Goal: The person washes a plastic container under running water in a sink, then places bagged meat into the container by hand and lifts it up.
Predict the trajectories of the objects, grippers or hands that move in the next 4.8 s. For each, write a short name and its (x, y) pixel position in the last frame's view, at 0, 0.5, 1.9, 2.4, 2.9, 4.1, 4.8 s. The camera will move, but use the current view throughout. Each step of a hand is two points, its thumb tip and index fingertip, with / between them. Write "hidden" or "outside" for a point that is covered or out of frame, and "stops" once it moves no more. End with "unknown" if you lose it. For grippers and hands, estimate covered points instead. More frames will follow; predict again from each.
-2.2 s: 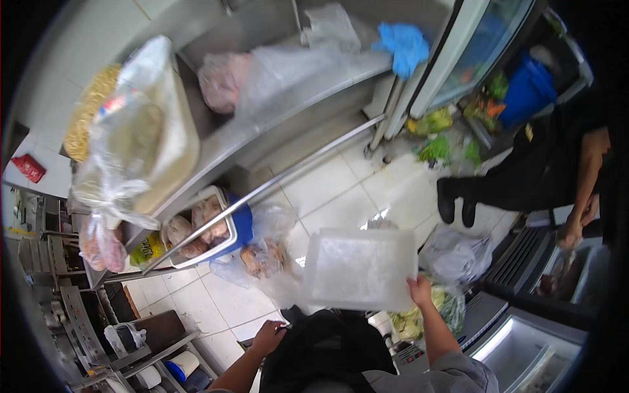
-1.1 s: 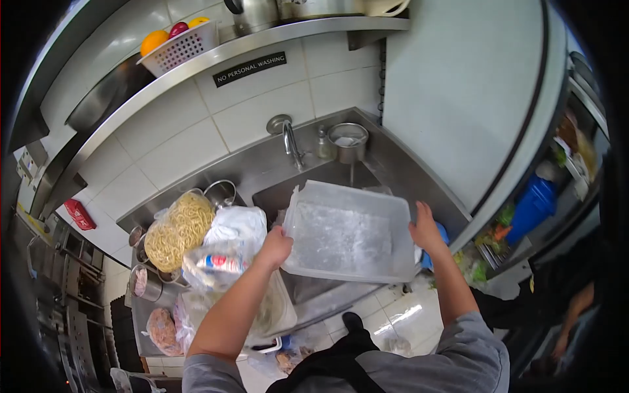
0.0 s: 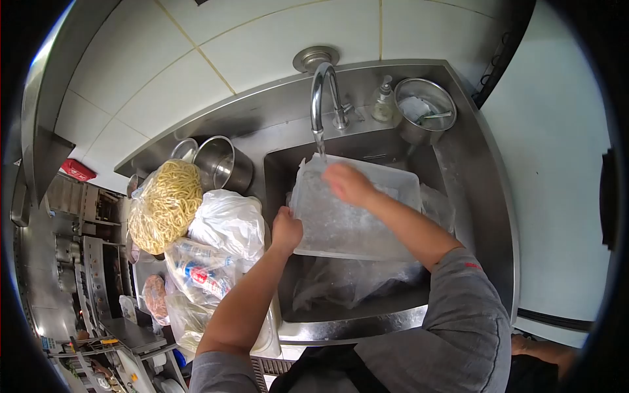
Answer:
translucent plastic container: (358, 209) (367, 201) (385, 193) (370, 209) (363, 214) (392, 217) (393, 215)
left hand: (293, 222)/(291, 215) (306, 226)/(300, 221) (349, 211)/(344, 197) (342, 197)/(331, 172) (370, 204)/(370, 174) (384, 264)/(384, 260) (338, 206)/(346, 180)
right hand: (331, 187)/(324, 175) (318, 191)/(311, 172) (439, 232)/(448, 230) (422, 249)/(428, 239) (410, 258)/(415, 245) (430, 259)/(439, 256) (448, 259)/(457, 256)

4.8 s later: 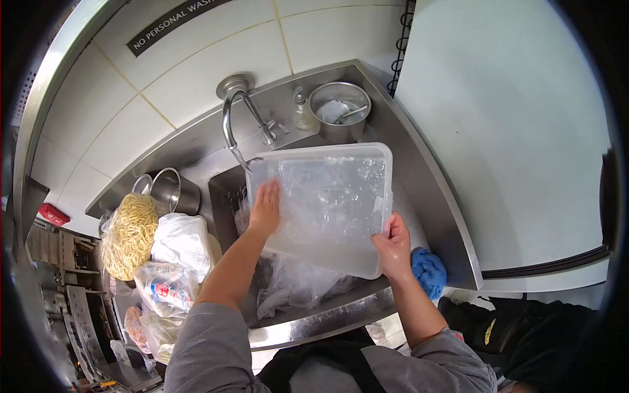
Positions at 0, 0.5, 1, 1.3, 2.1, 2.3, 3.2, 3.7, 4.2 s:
translucent plastic container: (319, 208) (299, 222) (288, 228) (289, 222) (290, 218) (290, 220) (297, 225) stops
left hand: (277, 214)/(278, 188) (240, 215)/(233, 204) (247, 249)/(241, 244) (241, 239)/(237, 232) (247, 242)/(241, 233) (248, 245)/(242, 236) (251, 250)/(246, 244) stops
right hand: (374, 235)/(382, 231) (360, 241)/(360, 233) (313, 224)/(314, 207) (274, 202)/(289, 191) (246, 207)/(251, 207) (271, 208)/(273, 203) (296, 260)/(296, 244) (321, 241)/(323, 233) (346, 209)/(351, 201)

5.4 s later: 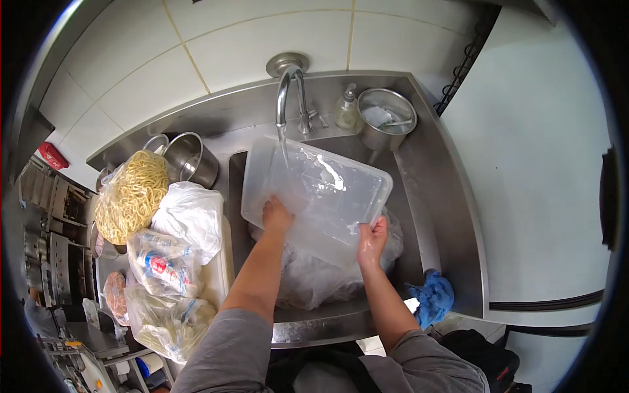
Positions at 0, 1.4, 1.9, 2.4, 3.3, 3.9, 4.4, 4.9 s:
translucent plastic container: (316, 198) (312, 202) (312, 201) (309, 207) (307, 207) (307, 209) (310, 209) (388, 201)
left hand: (293, 213)/(275, 195) (310, 221)/(310, 209) (319, 224)/(297, 200) (304, 223)/(294, 206) (350, 217)/(355, 195) (298, 228)/(276, 211) (321, 257)/(316, 250) (293, 212)/(289, 211)
right hand: (362, 223)/(369, 224) (357, 221)/(360, 212) (357, 220)/(359, 214) (354, 220)/(356, 219) (353, 219)/(354, 224) (353, 219)/(356, 227) (358, 222)/(362, 226) (431, 254)/(437, 260)

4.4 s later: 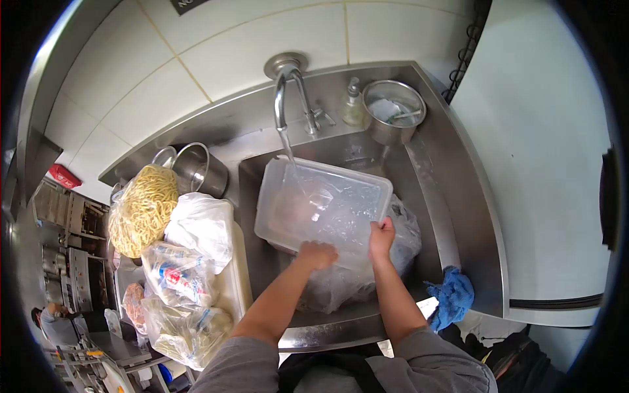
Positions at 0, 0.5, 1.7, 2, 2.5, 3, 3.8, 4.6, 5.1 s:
translucent plastic container: (323, 210) (399, 200) (317, 255) (322, 281) (331, 250) (329, 236) (296, 226) (290, 212) (306, 230)
pale scrubbing sponge: (384, 109) (384, 109) hidden hidden (387, 158) (329, 249) (372, 107) (372, 107) hidden
left hand: (337, 258)/(332, 252) (305, 215)/(301, 214) (279, 283)/(278, 270) (317, 305)/(322, 297) (308, 259)/(311, 251) (313, 221)/(315, 216) (281, 194)/(284, 194) (263, 179)/(259, 185) (303, 223)/(299, 223)
right hand: (373, 221)/(377, 225) (448, 254)/(453, 261) (358, 92)/(361, 93) (385, 114)/(385, 109) (393, 173)/(390, 152) (336, 268)/(332, 252) (274, 168)/(270, 142) (272, 132)/(276, 139) (324, 117)/(327, 112)

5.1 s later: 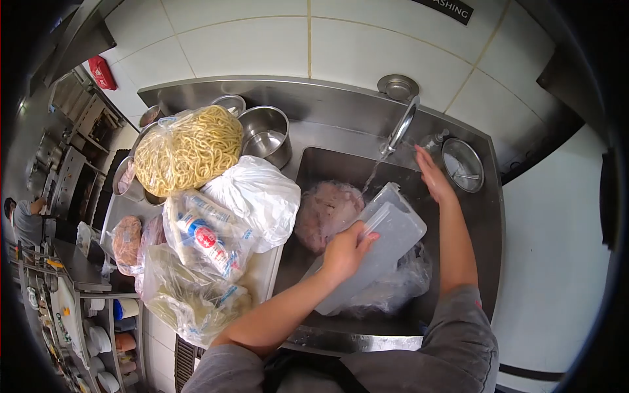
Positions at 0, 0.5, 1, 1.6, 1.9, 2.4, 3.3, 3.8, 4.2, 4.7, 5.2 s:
translucent plastic container: (371, 246) (319, 346) outside outside (259, 384) (289, 352) (290, 352) (288, 340) (269, 349) stops
bagged orange-brown meat: hidden hidden hidden (235, 308) (235, 308) (235, 308) (235, 308) (235, 308) (232, 314) (237, 339) (236, 338)
left hand: (372, 239)/(366, 237) (254, 259)/(281, 236) outside/(290, 372) outside outside (259, 345)/(260, 339) (248, 322)/(247, 314) (246, 317)/(247, 312) (221, 306)/(225, 305) (208, 323)/(209, 315) (222, 326)/(240, 327)
right hand: (419, 154)/(416, 148) (387, 346)/(404, 336) outside outside outside (292, 382)/(303, 382) (303, 366)/(305, 360) (309, 356)/(318, 355) (272, 334)/(275, 327) (244, 334)/(243, 332) (261, 350)/(268, 344)

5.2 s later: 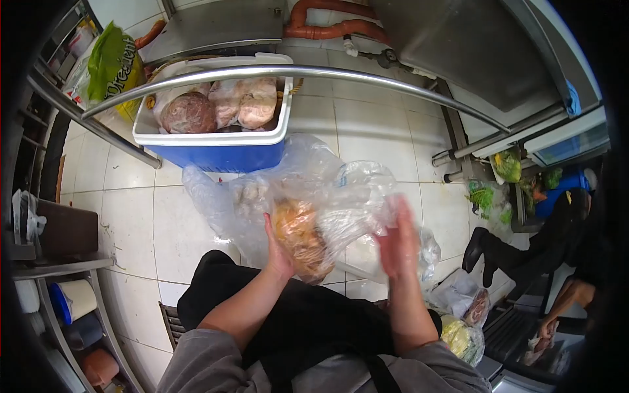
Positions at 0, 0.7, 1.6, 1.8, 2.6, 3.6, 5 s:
translucent plastic container: (366, 253) (366, 253) (366, 253) (366, 253) (366, 253) (366, 253) (369, 236)
bagged orange-brown meat: (301, 236) (310, 242) (331, 258) (340, 258) (340, 246) (341, 230) (333, 235)
left hand: (260, 213)/(301, 205) (280, 215)/(313, 210) (313, 235)/(332, 241) (327, 244)/(316, 232) (345, 246)/(325, 224) (332, 240)/(326, 225) (326, 228)/(332, 213)
right hand: (401, 208)/(397, 197) (329, 196)/(340, 192) (343, 264)/(342, 249) (354, 254)/(339, 253) (353, 235)/(335, 239) (340, 230)/(356, 228) (341, 249)/(340, 220)

